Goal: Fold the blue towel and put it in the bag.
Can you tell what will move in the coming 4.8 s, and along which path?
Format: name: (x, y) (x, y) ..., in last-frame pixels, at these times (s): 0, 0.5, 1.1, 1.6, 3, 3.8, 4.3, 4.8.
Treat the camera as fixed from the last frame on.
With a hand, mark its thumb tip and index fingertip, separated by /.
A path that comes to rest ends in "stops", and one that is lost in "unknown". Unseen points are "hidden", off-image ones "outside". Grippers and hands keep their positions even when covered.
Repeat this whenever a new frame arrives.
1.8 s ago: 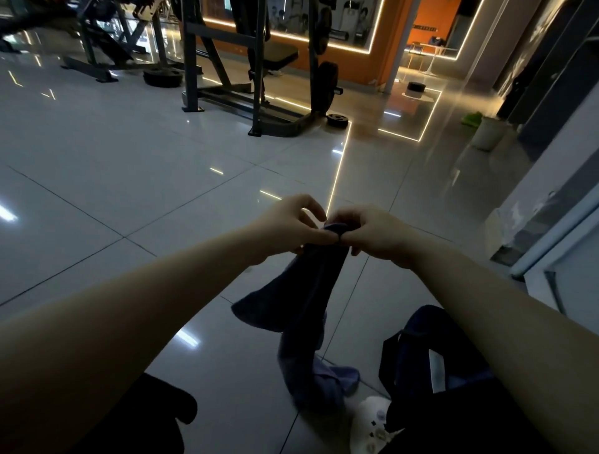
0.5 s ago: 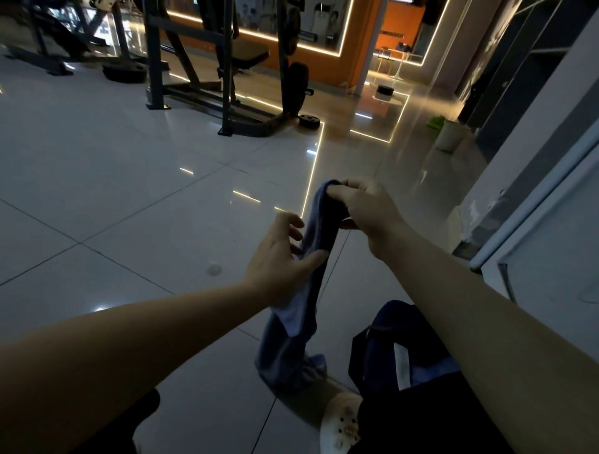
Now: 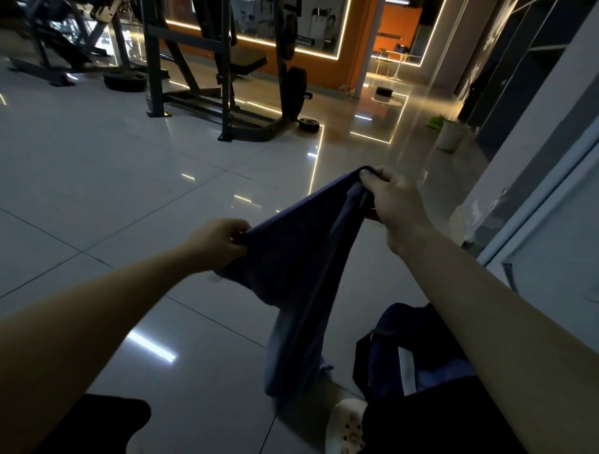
blue towel: (299, 271) (272, 270) (256, 253) (237, 253) (250, 276) (252, 333) stops
left hand: (243, 246)/(251, 242) (188, 175)/(191, 171) (143, 108)/(142, 93) outside (202, 189)/(198, 194) (209, 351)/(212, 346) (192, 411)/(200, 403) (198, 390)/(198, 388)
right hand: (361, 172)/(356, 180) (388, 187)/(376, 193) (411, 124)/(403, 114) (549, 12)/outside (319, 206)/(317, 203) (302, 343)/(301, 341) (295, 398)/(289, 391) (289, 396)/(294, 399)

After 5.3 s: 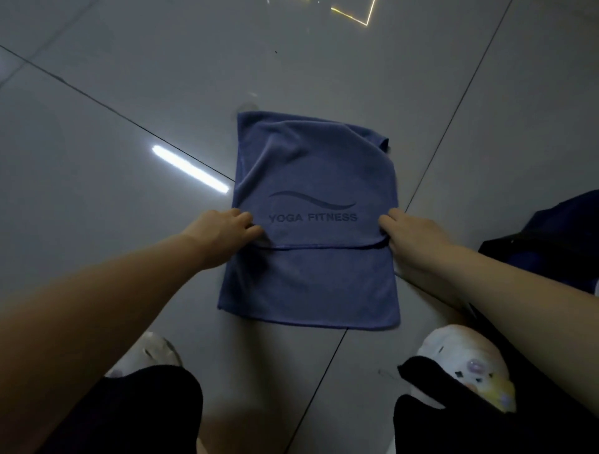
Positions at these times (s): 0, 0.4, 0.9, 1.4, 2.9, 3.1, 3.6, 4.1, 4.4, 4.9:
blue towel: (314, 223) (312, 224) (309, 229) (308, 235) (311, 221) (312, 221) (311, 220) (319, 206) (357, 148) hidden
left hand: (241, 237)/(260, 222) (236, 201)/(241, 201) (212, 292)/(231, 283) (225, 273)/(226, 267) (240, 274)/(236, 261) (235, 273)/(229, 268) (237, 246)/(230, 248) (204, 195)/(207, 196) unknown
right hand: (381, 243)/(386, 231) (403, 195)/(393, 194) (400, 276)/(395, 275) (403, 271)/(400, 269) (381, 269)/(383, 266) (383, 268)/(385, 266) (387, 265)/(389, 271) (442, 207)/(434, 208) unknown

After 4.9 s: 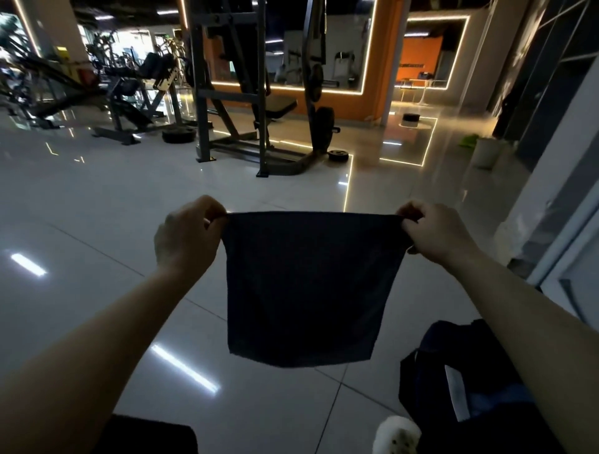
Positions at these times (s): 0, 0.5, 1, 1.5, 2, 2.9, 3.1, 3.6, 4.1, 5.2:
blue towel: (307, 284) (288, 294) (290, 304) (315, 300) (328, 334) (290, 341) (286, 325) (290, 339) (291, 353) (290, 340)
left hand: (223, 213)/(221, 210) (219, 242)/(218, 240) (224, 242)/(222, 239) (224, 245)/(223, 245) (233, 283)/(231, 282) (245, 292)/(245, 292) (239, 297)/(241, 297) (242, 356)/(241, 356) (241, 319)/(241, 316) (235, 338)/(239, 336)
right hand: (402, 219)/(395, 218) (391, 245)/(380, 248) (399, 244)/(387, 246) (399, 248)/(388, 251) (407, 288)/(401, 288) (346, 295)/(344, 296) (334, 302)/(332, 303) (339, 349)/(338, 349) (346, 315)/(341, 312) (339, 338)/(337, 340)

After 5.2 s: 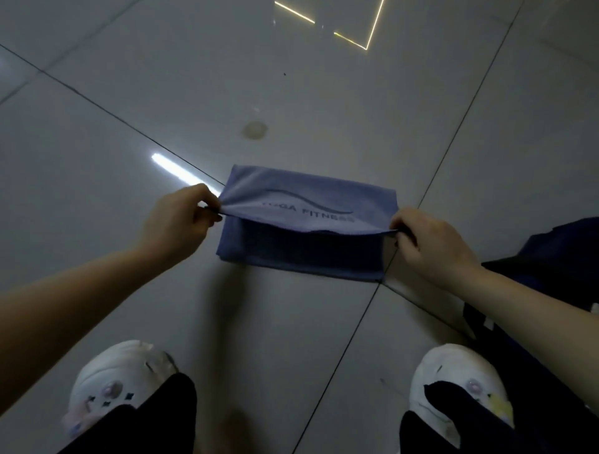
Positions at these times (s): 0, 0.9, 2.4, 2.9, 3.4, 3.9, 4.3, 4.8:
blue towel: (307, 223) (305, 220) (301, 227) (321, 285) (316, 296) (320, 303) (319, 295) (321, 298)
left hand: (207, 211)/(215, 208) (220, 225)/(224, 221) (219, 255)/(225, 251) (206, 255)/(218, 242) (281, 332)/(295, 296) (285, 335)/(299, 293) (289, 344)/(315, 283) (252, 356)/(287, 306)
right hand: (399, 229)/(394, 231) (395, 220)/(390, 218) (384, 249)/(385, 251) (429, 227)/(415, 229) (343, 297)/(322, 247) (354, 323)/(340, 258) (342, 313)/(331, 238) (390, 332)/(368, 247)

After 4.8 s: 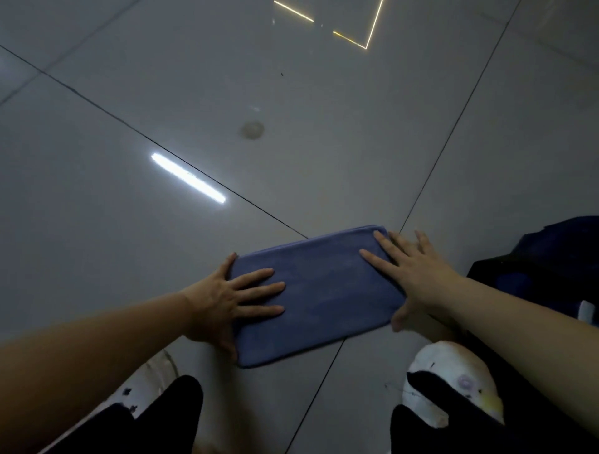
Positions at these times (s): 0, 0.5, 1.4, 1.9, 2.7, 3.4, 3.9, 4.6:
blue towel: (316, 295) (308, 291) (294, 259) (285, 262) (329, 266) (346, 269) (352, 287) (331, 276)
left hand: (249, 351)/(283, 302) (266, 337)/(295, 286) (248, 246)/(249, 217) (234, 267)/(220, 206) (309, 268)/(321, 242) (270, 282)/(311, 269) (313, 297)/(332, 294) (296, 287)/(316, 269)
right hand: (384, 328)/(363, 244) (314, 321)/(299, 255) (286, 291)/(301, 225) (293, 303)/(296, 231) (345, 264)/(347, 258) (374, 257)/(381, 255) (367, 283)/(382, 278) (338, 346)/(319, 290)

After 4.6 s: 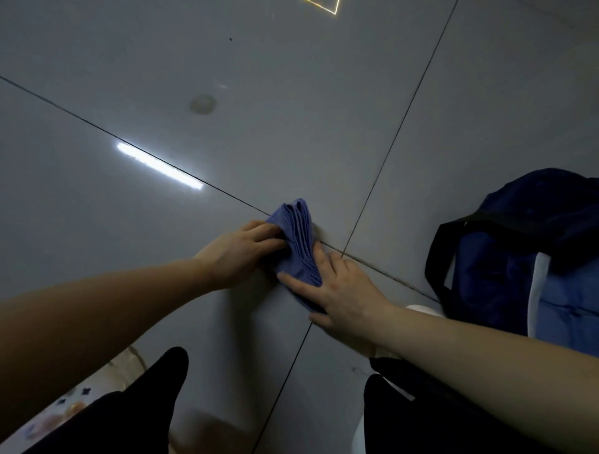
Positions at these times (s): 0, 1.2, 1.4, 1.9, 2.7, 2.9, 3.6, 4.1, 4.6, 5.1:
blue towel: (298, 253) outside outside (585, 301) outside outside outside (588, 279) outside outside
navy duffel bag: (529, 262) (529, 262) (524, 318) (526, 309) (527, 310) (534, 308) (514, 304) (522, 302) (513, 305) (487, 265)
left hand: (263, 268)/(282, 247) outside/(567, 198) (583, 276)/(580, 239) (542, 269)/(568, 226) (562, 262)/(590, 201) (576, 260)/outside (558, 261)/(575, 199) (555, 279)/(582, 207) outside/(517, 245) (567, 292)/(505, 231)
right hand: (309, 321)/(286, 268) outside outside (559, 334)/(596, 286) outside (587, 273)/outside (550, 272)/(569, 249) (518, 284)/(556, 253) outside (572, 328)/(575, 314)

